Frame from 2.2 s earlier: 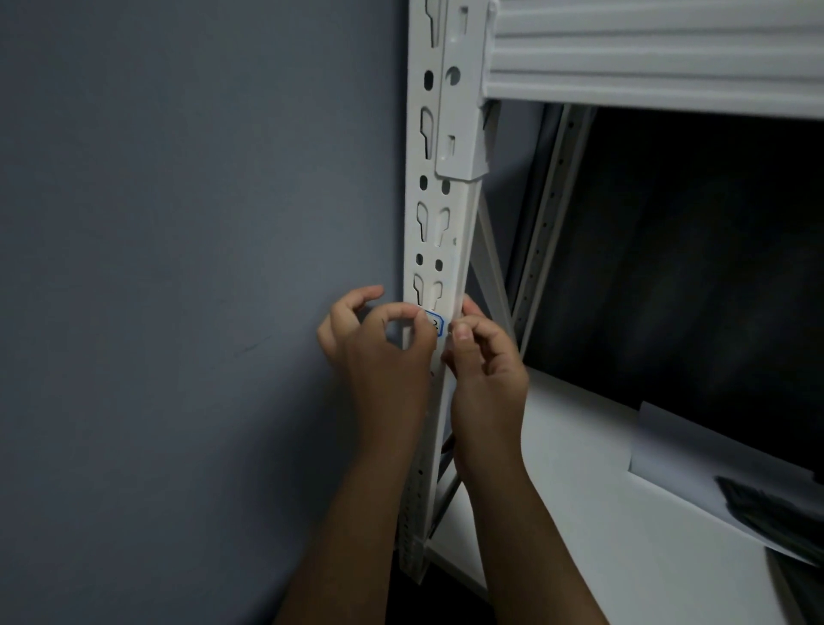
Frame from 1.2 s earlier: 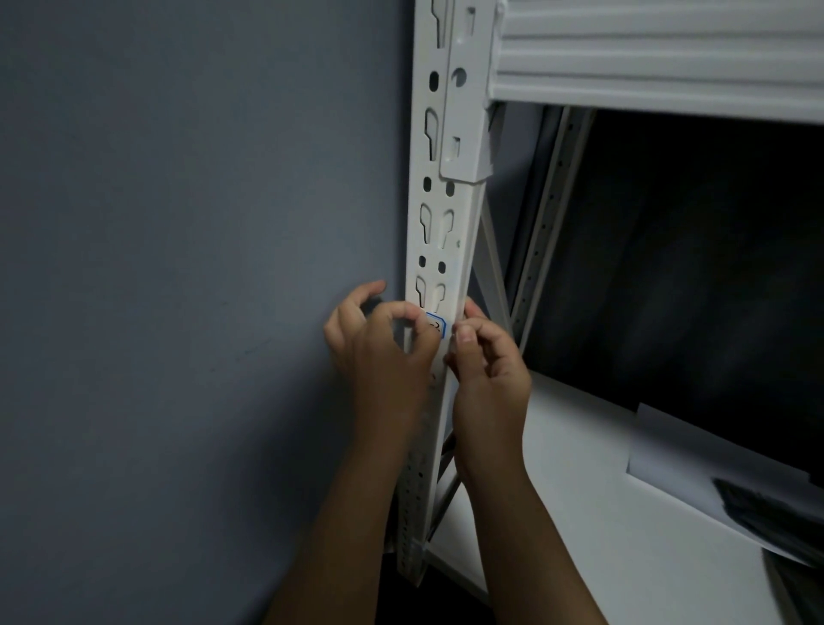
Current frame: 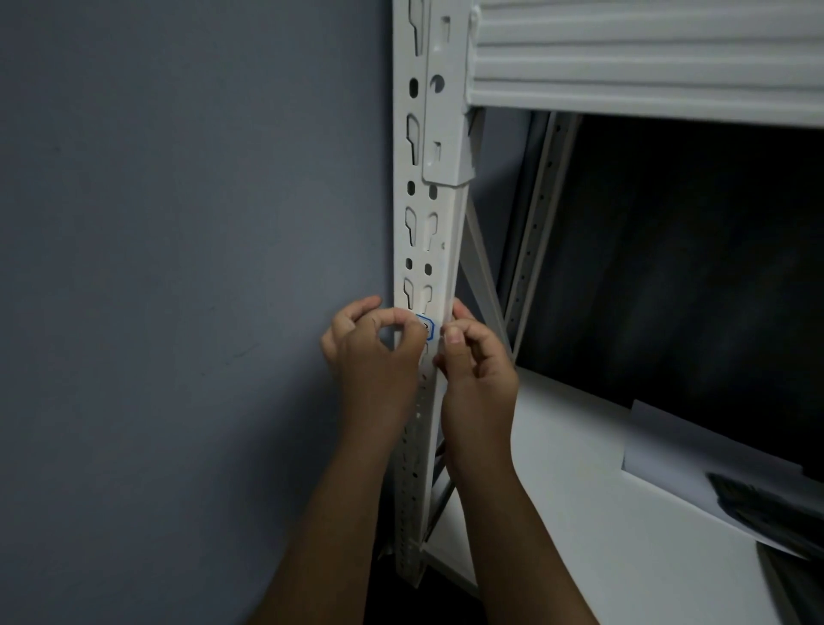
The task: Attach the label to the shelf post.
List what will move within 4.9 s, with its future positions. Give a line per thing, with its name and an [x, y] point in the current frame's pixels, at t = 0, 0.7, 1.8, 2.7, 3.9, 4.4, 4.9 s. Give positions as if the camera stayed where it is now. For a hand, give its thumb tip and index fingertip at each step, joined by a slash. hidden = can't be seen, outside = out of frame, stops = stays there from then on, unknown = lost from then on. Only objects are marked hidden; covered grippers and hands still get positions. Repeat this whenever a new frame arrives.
left hand: [409, 320]/[418, 321] [414, 323]/[422, 326] [415, 341]/[420, 344] [417, 331]/[408, 332] [409, 329]/[412, 324] [422, 326]/[411, 317] [435, 325]/[424, 323]
right hand: [447, 328]/[439, 326] [449, 330]/[442, 326] [434, 330]/[434, 314] [432, 337]/[423, 321] [468, 336]/[460, 335] [466, 326]/[460, 331] [461, 328]/[452, 328]

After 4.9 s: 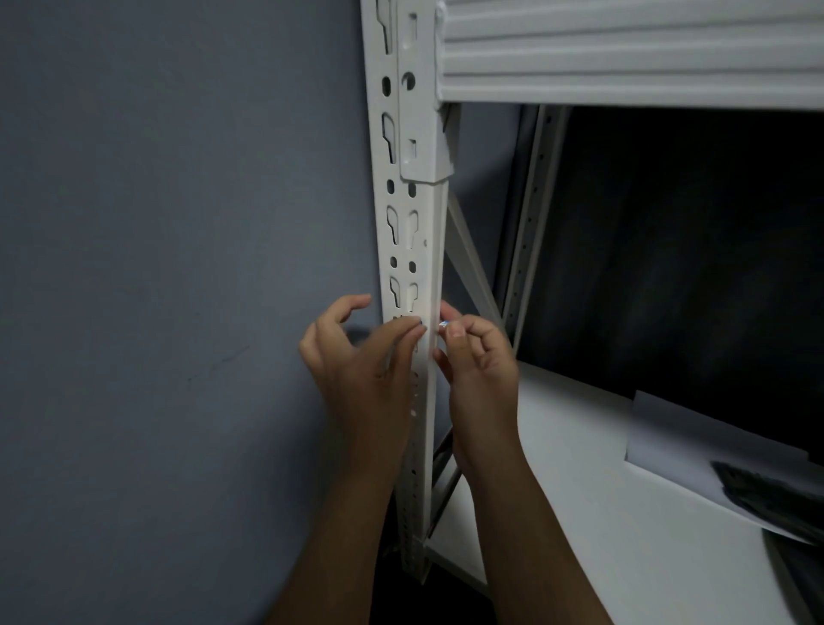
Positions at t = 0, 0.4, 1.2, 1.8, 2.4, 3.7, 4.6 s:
small blue-bordered white label: hidden hidden hidden hidden [417, 329] hidden [399, 328]
tiny scrap of label backing: [443, 325] [438, 329] [437, 328] [438, 329] [439, 328] [442, 325] [404, 340]
left hand: [421, 322]/[412, 321] [410, 315]/[409, 324] [410, 319]/[404, 326] [408, 319]/[401, 328] [403, 323]/[394, 325] [422, 325]/[411, 330] [373, 337]/[390, 332]
right hand: [449, 324]/[440, 325] [446, 328]/[435, 331] [446, 328]/[435, 333] [445, 329]/[435, 334] [444, 329]/[436, 335] [451, 326]/[438, 327] [421, 343]/[410, 335]

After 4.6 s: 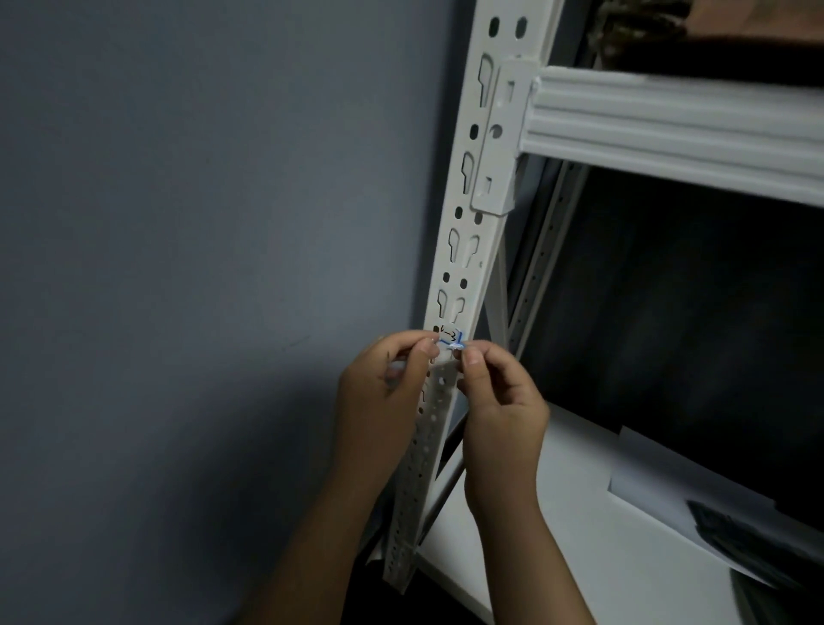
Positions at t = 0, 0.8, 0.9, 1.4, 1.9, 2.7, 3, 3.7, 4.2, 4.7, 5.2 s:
tiny scrap of label backing: [453, 347] [424, 345] [426, 347] [431, 358] hidden hidden hidden hidden [456, 351] [495, 337] hidden
left hand: [426, 341]/[442, 338] [415, 349]/[428, 343] [419, 354]/[431, 349] [412, 346]/[420, 352] [431, 334]/[439, 334] [428, 337]/[436, 334] [439, 337]/[449, 330] [421, 346]/[436, 344] [445, 349]/[460, 361] [449, 336]/[451, 336] [459, 334]/[461, 330]
right hand: [467, 351]/[460, 343] [430, 350]/[419, 346] [434, 350]/[418, 353] [446, 359]/[431, 354] [457, 341]/[459, 331] [459, 345]/[462, 338] [459, 343]/[461, 334] [452, 378]/[455, 372] [466, 358]/[459, 345] [496, 341]/[487, 336] [489, 343]/[484, 337]

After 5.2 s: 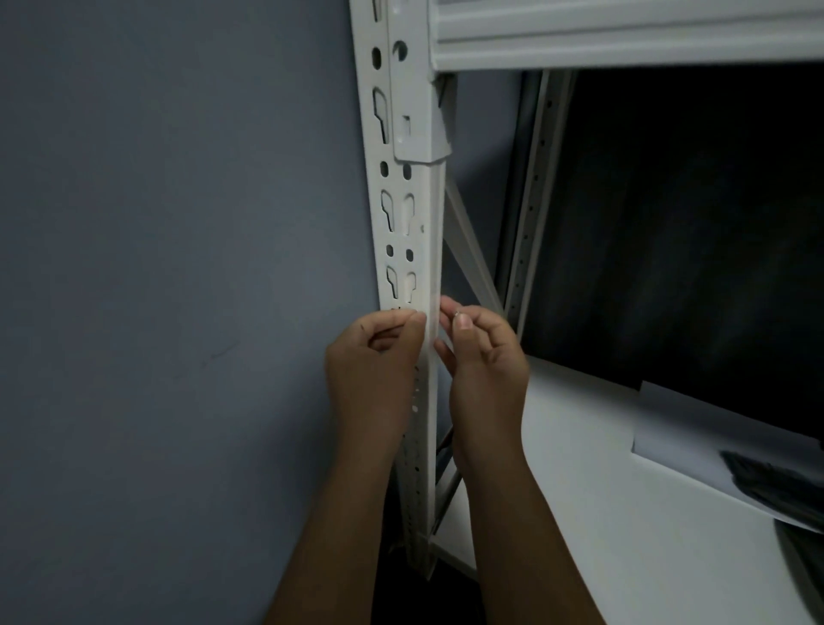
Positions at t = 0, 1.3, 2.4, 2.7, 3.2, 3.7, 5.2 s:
tiny scrap of label backing: hidden [459, 313] hidden hidden hidden hidden [414, 324]
left hand: [418, 314]/[419, 309] [413, 320]/[416, 324] [402, 297]/[400, 314] [400, 300]/[400, 311] [402, 310]/[395, 315] [402, 300]/[399, 311] [405, 328]/[408, 327]
right hand: [457, 318]/[449, 313] [458, 320]/[447, 314] [457, 316]/[445, 310] [457, 319]/[446, 313] [457, 321]/[449, 316] [460, 320]/[447, 315] [421, 335]/[411, 319]

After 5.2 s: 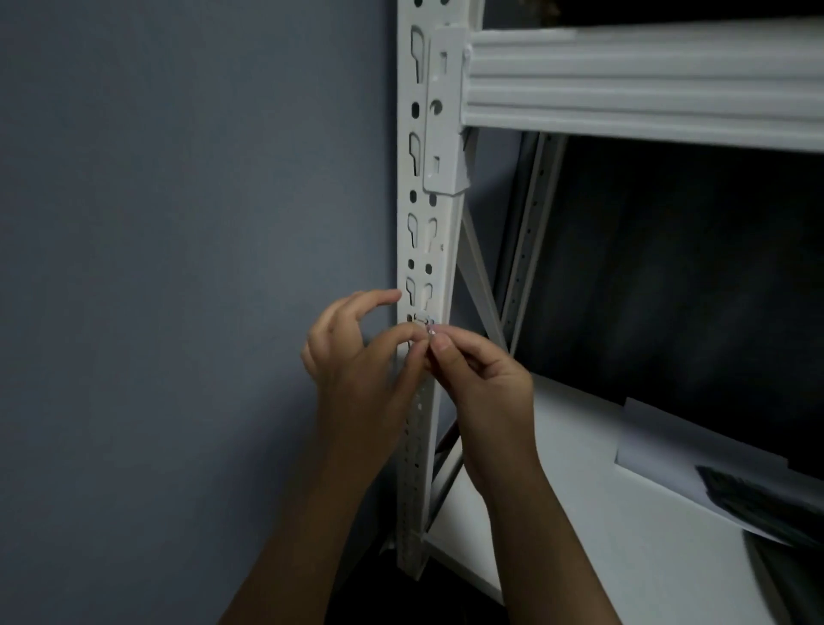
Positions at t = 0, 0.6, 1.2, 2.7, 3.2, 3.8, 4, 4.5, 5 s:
tiny scrap of label backing: [431, 331] [448, 333] hidden [452, 332] stops
left hand: [425, 334]/[426, 333] [398, 323]/[401, 318] [417, 328]/[415, 322] [426, 325]/[422, 323] [420, 321]/[420, 325] [419, 322]/[420, 326] [417, 320]/[417, 319] [416, 319]/[420, 322] [412, 321]/[413, 320]
right hand: [436, 341]/[428, 327] [456, 337]/[446, 330] [454, 336]/[448, 322] stops

